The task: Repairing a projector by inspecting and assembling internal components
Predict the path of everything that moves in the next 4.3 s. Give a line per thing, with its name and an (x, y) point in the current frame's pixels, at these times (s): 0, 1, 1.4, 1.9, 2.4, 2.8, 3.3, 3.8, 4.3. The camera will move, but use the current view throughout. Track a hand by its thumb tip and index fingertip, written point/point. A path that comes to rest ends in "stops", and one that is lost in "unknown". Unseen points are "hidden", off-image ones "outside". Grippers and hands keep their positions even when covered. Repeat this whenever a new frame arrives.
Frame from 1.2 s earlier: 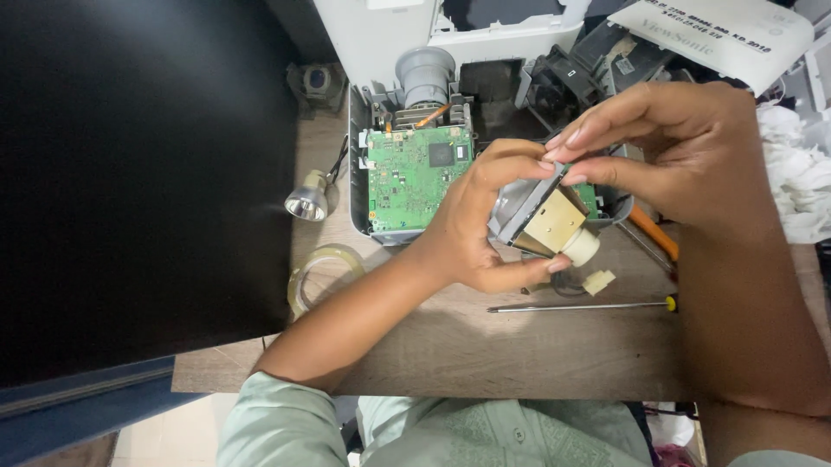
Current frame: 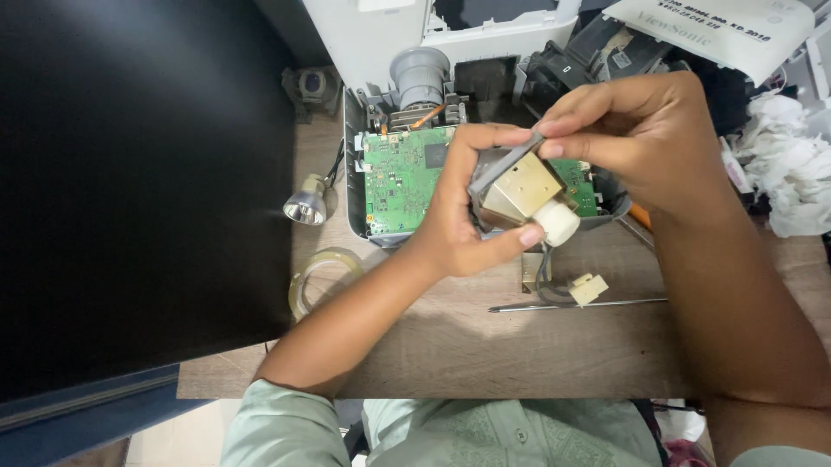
projector lamp module with metal bracket and wired connector: (522, 192) (509, 179) (510, 177) (515, 179) (515, 179) (517, 183) (522, 185) (530, 199) (521, 190)
left hand: (536, 229)/(520, 140) (513, 216)/(518, 130) (513, 214)/(519, 132) (520, 217)/(522, 135) (517, 218)/(524, 136) (519, 213)/(528, 138) (511, 199)/(536, 139) (521, 215)/(557, 162) (511, 205)/(548, 158)
right hand: (539, 152)/(553, 133) (536, 139)/(546, 127) (538, 139)/(547, 128) (541, 142)/(550, 129) (542, 146)/(546, 122) (545, 147)/(558, 135) (557, 152)/(559, 145) (577, 173)/(575, 172) (576, 157)/(610, 131)

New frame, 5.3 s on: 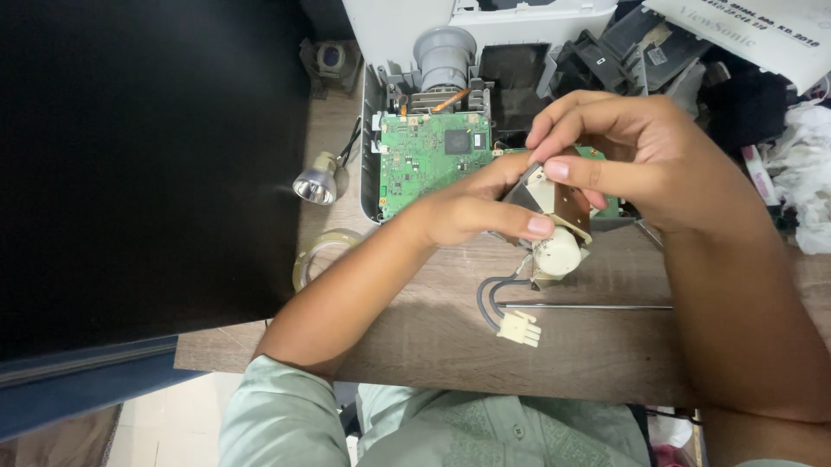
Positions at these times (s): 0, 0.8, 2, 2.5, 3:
projector lamp module with metal bracket and wired connector: (549, 218) (549, 220) (530, 169) (535, 173) (549, 180)
left hand: (547, 229)/(598, 206) (547, 231)/(598, 206) (520, 158)/(575, 147) (528, 171)/(580, 151) (542, 186)/(590, 150)
right hand: (550, 168)/(537, 167) (549, 171)/(553, 173) unknown

